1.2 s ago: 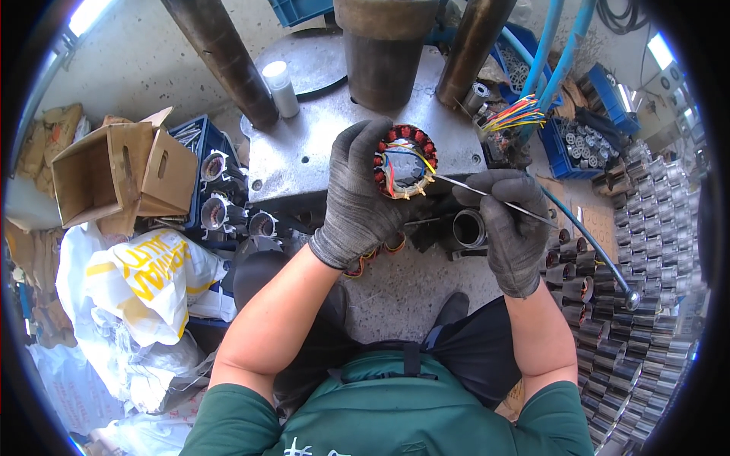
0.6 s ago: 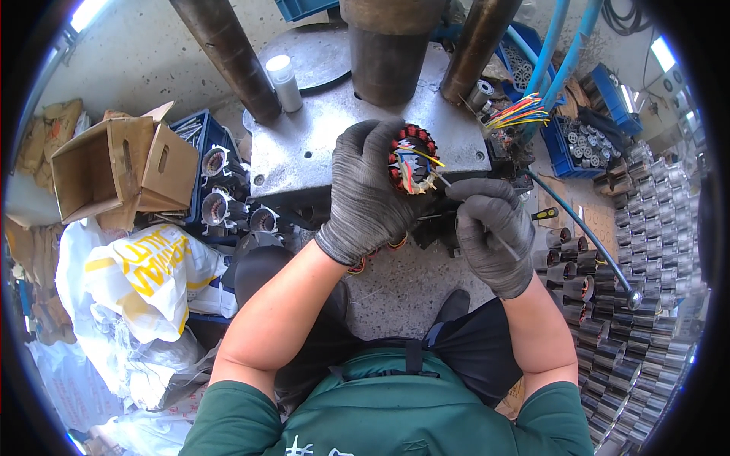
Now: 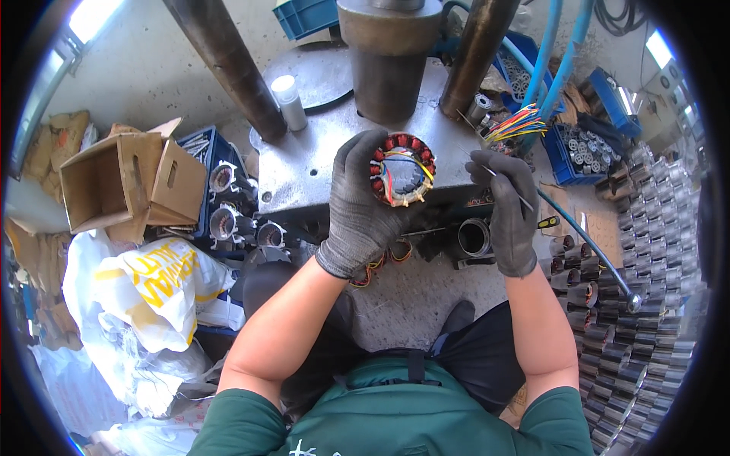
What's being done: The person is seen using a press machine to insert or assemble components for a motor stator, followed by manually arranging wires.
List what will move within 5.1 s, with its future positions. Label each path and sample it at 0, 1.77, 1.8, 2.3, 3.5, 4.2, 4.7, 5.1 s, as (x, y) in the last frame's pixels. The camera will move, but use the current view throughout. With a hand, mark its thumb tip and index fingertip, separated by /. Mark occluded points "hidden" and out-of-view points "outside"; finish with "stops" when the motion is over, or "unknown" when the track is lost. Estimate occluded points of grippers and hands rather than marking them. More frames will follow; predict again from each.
wound stator with coloured wires: (403, 170) outside outside outside stops
thin metal pick: (508, 188) (445, 145) stops
shiny steel motor housing: hidden hidden hidden hidden hidden hidden (198, 224) (253, 31)
blue lever with ball knob: (589, 241) (589, 241) (589, 241) (589, 241) (588, 233) (590, 200) (567, 173) (567, 176)
left hand: (415, 195)/(378, 133) outside outside outside (305, 323)/(293, 314) (314, 310)/(306, 303) (179, 253)/(198, 220) (212, 34)/(247, 12)
right hand: (493, 177)/(488, 168) (424, 191)/(418, 166) (424, 191)/(418, 167) (427, 191)/(419, 165) (625, 263)/(636, 233) (658, 215)/(652, 202) (645, 156)/(654, 157) (638, 159)/(649, 156)

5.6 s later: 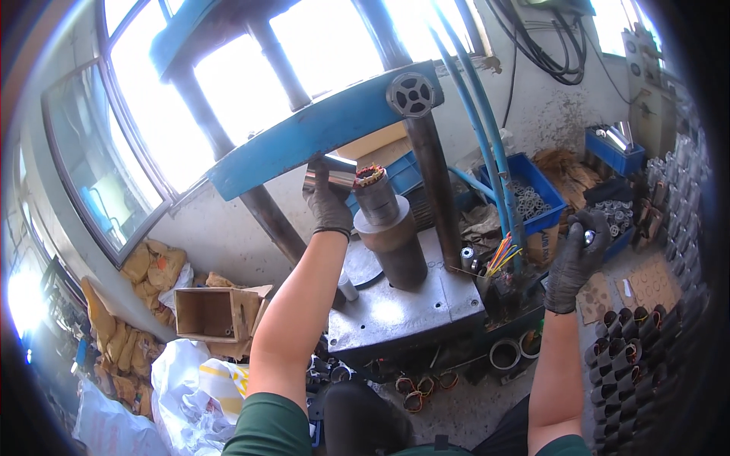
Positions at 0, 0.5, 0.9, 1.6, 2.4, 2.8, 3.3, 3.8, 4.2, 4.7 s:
shiny steel motor housing: (331, 176) (352, 153) (357, 157) (360, 158) (372, 157) (372, 156) (369, 158) (371, 157) (370, 159) (371, 164)
blue lever with ball knob: (545, 275) (546, 274) (547, 277) (568, 282) (568, 327) stops
blue press crosshead: (323, 130) (323, 130) (323, 130) (323, 130) (323, 130) (323, 130) (323, 130) (301, 134) (304, 139) (308, 147)
left hand: (320, 165)/(312, 168) (365, 147)/(340, 138) (369, 148)/(344, 146) (376, 159)/(349, 154) (395, 185)/(369, 171) (395, 187)/(368, 172) (393, 186)/(368, 176) (394, 188)/(368, 176) (394, 187)/(364, 172) (394, 186)/(364, 170)
right hand: (578, 224)/(591, 210) (579, 226)/(593, 211) (581, 228)/(592, 212) (589, 235)/(586, 225) (562, 400)/(570, 394) (560, 396)/(572, 391) stops

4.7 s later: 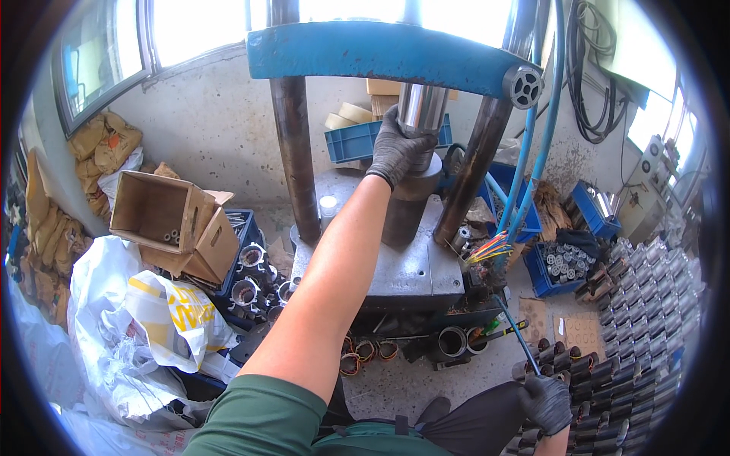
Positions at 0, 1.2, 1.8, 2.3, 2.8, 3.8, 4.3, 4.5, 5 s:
shiny steel motor housing: (422, 106) (421, 112) (417, 117) (417, 123) (417, 126) (416, 126) (416, 125) (421, 127) (360, 244)
grey cylindrical press fixture: (419, 161) (419, 161) (419, 161) (419, 161) (419, 161) (419, 161) (417, 159) (414, 178) (385, 272)
blue lever with ball knob: (519, 335) (517, 337) (517, 336) (524, 330) (524, 333) (526, 326) (548, 275) (552, 334) (552, 334)
blue press crosshead: (392, 54) (398, 62) (400, 72) (400, 82) (399, 86) (399, 89) (396, 83) (382, 69) (382, 69)
left hand: (439, 139)/(407, 108) (439, 140)/(407, 106) (435, 134)/(407, 113) (433, 134)/(408, 118) (432, 136)/(406, 120) (433, 137)/(407, 119) (435, 138)/(406, 115) (437, 148)/(408, 126) (364, 245)/(376, 233)
right hand: (520, 391)/(528, 391) (514, 395)/(520, 393) (515, 390)/(526, 391) (528, 379)/(531, 373) (530, 384)/(529, 376) (541, 365)/(541, 355) (566, 212)/(576, 197) (566, 207)/(572, 197) (581, 270)/(582, 260)

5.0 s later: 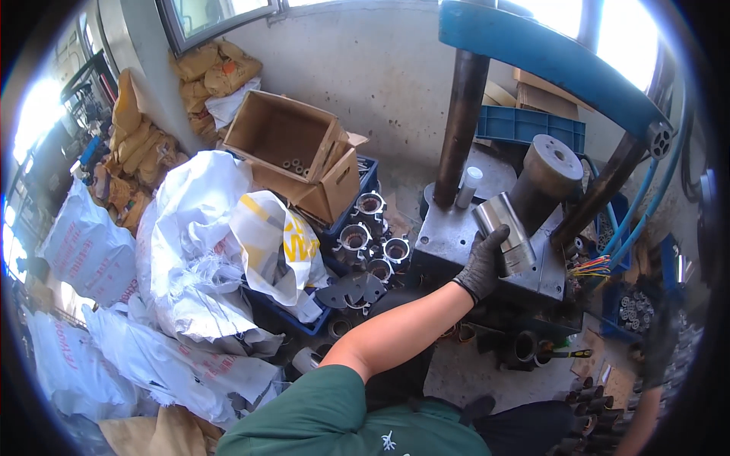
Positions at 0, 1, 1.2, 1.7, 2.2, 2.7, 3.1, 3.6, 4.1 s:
wound stator with coloured wires: hidden hidden hidden hidden hidden (544, 308) (577, 386) hidden hidden
shiny steel motor housing: (498, 222) (496, 225) (499, 229) (480, 199) (507, 216) (541, 307) (575, 384) (584, 444) hidden
grey cylindrical press fixture: (518, 256) (507, 260) (509, 264) (567, 216) (570, 140) (566, 145) stops
left hand: (506, 224)/(512, 217) (510, 235)/(502, 220) (506, 233)/(504, 221) (471, 201)/(490, 197) (507, 221)/(509, 208) (524, 326)/(547, 277) (501, 338)/(522, 320) (494, 338)/(511, 325) (522, 293)/(532, 273)
right hand: (655, 318)/(658, 309) (489, 277)/(531, 231) (491, 282)/(528, 237) (555, 245)/(578, 202) (554, 156)/(581, 148) (548, 319)/(543, 300) (578, 394)/(577, 390) (588, 444)/(582, 443) (552, 369)/(549, 367)

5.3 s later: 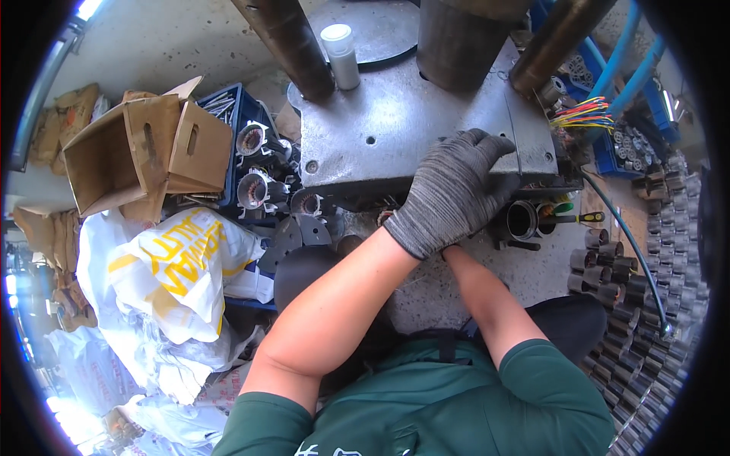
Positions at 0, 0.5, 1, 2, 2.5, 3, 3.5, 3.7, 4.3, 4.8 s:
thin metal pick: (512, 131) (512, 131) (512, 131) (512, 131) (513, 148) (514, 163) hidden hidden hidden (420, 277)
wound stator with coloured wires: hidden (496, 222) (517, 222) (535, 202) (508, 175) (478, 141) (423, 110) (420, 106) (449, 118) (451, 117)
wound stator with looped wires: hidden hidden (461, 136) (360, 103) stops
left hand: (508, 182)/(506, 147) (504, 244)/(509, 192) (469, 159)/(452, 120) (517, 240)/(531, 147) (517, 221)/(493, 127) (515, 193)/(462, 109) (440, 128)/(432, 90) (434, 126)/(427, 97) (461, 145)/(463, 120) (453, 141)/(458, 111)
right hand: (424, 221)/(430, 212) (492, 213)/(481, 215) (556, 203)/(519, 200) (574, 181)/(538, 172) (533, 163)/(531, 130) (524, 173)/(523, 157) (509, 180)/(508, 162) (480, 227)/(476, 215) (423, 270)/(417, 265) (439, 280)/(430, 273)

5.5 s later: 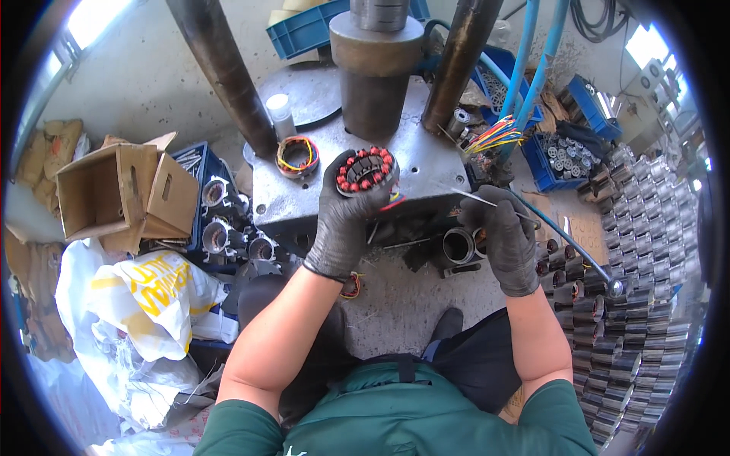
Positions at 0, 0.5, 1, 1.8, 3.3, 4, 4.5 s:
thin metal pick: (490, 203) (445, 244) (505, 220) (512, 217) (494, 220) (501, 245) (509, 250)
wound stator with coloured wires: (366, 173) (388, 182) (411, 206) (431, 231) (434, 237) (441, 241) (425, 223)
left hand: (390, 192)/(367, 153) (416, 213)/(370, 157) (429, 239)/(396, 164) (430, 267)/(431, 192) (429, 274)/(439, 200) (436, 273)/(448, 204) (424, 247)/(430, 188)
right hand: (503, 204)/(475, 193) (441, 243)/(419, 241) (508, 221)/(486, 210) (505, 213)/(487, 214) (496, 214)/(482, 217) (479, 237)/(477, 234) (503, 254)/(496, 249)

